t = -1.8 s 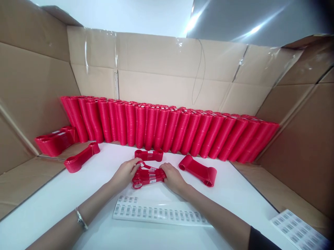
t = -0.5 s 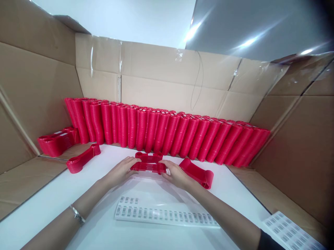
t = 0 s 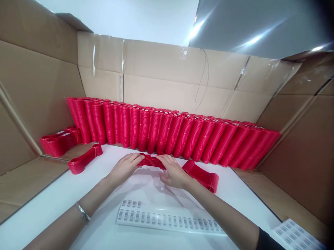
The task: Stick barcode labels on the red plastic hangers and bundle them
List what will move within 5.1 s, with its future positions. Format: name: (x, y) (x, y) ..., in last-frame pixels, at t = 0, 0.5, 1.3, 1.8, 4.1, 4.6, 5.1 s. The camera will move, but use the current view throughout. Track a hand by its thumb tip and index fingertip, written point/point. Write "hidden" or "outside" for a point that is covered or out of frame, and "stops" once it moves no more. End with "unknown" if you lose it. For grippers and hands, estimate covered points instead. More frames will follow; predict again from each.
small bunch of red plastic hangers: (150, 161) (148, 164) (151, 149) (153, 154) (152, 154) (151, 154) (155, 153)
left hand: (139, 164)/(145, 160) (142, 169)/(147, 163) (149, 149)/(148, 147) (146, 160)/(149, 155) unknown
right hand: (159, 174)/(154, 158) (151, 168)/(151, 167) (159, 153)/(160, 154) (160, 159)/(158, 157) (161, 159)/(158, 151) stops

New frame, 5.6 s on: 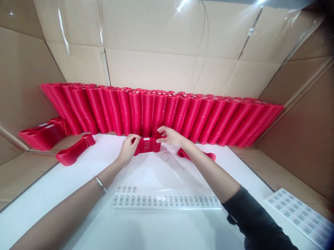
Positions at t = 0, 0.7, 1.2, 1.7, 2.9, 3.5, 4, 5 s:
small bunch of red plastic hangers: (147, 142) (142, 142) (140, 143) (140, 143) (140, 143) (138, 143) (137, 135) (38, 133)
stack of labeled red plastic hangers: (147, 147) (142, 147) (141, 149) (140, 149) (140, 148) (139, 148) (140, 140) (41, 139)
thin rubber band: (165, 158) (167, 146) (160, 141) (163, 136) (154, 146) (149, 146) (145, 132) hidden
left hand: (141, 137)/(141, 140) (135, 138)/(134, 139) (134, 139)/(133, 139) (134, 139)/(133, 139) (134, 138)/(133, 139) (130, 136)/(130, 137) (124, 132)/(128, 133) (37, 132)/(16, 126)
right hand: (158, 143)/(156, 136) (166, 144)/(166, 144) (156, 139)/(156, 132) (161, 131)/(160, 130) (149, 149)/(153, 142) (149, 157)/(146, 148) (146, 138)/(148, 136) (197, 164)/(194, 158)

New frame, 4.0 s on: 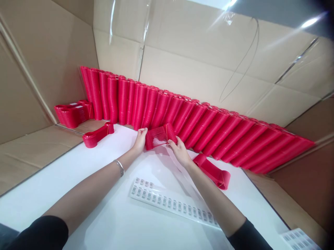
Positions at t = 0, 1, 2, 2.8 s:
small bunch of red plastic hangers: (159, 134) (74, 110) (82, 115) (82, 115)
stack of labeled red plastic hangers: (160, 139) (76, 116) (83, 122) (83, 122)
stack of red plastic hangers: (211, 172) (211, 172) (212, 171) (180, 155)
left hand: (145, 127)/(147, 129) (73, 110)/(58, 100) (123, 123)/(120, 113) (171, 167)/(177, 146)
right hand: (169, 139)/(169, 137) (220, 177)/(214, 170) (223, 176)/(225, 169) (194, 152)/(194, 147)

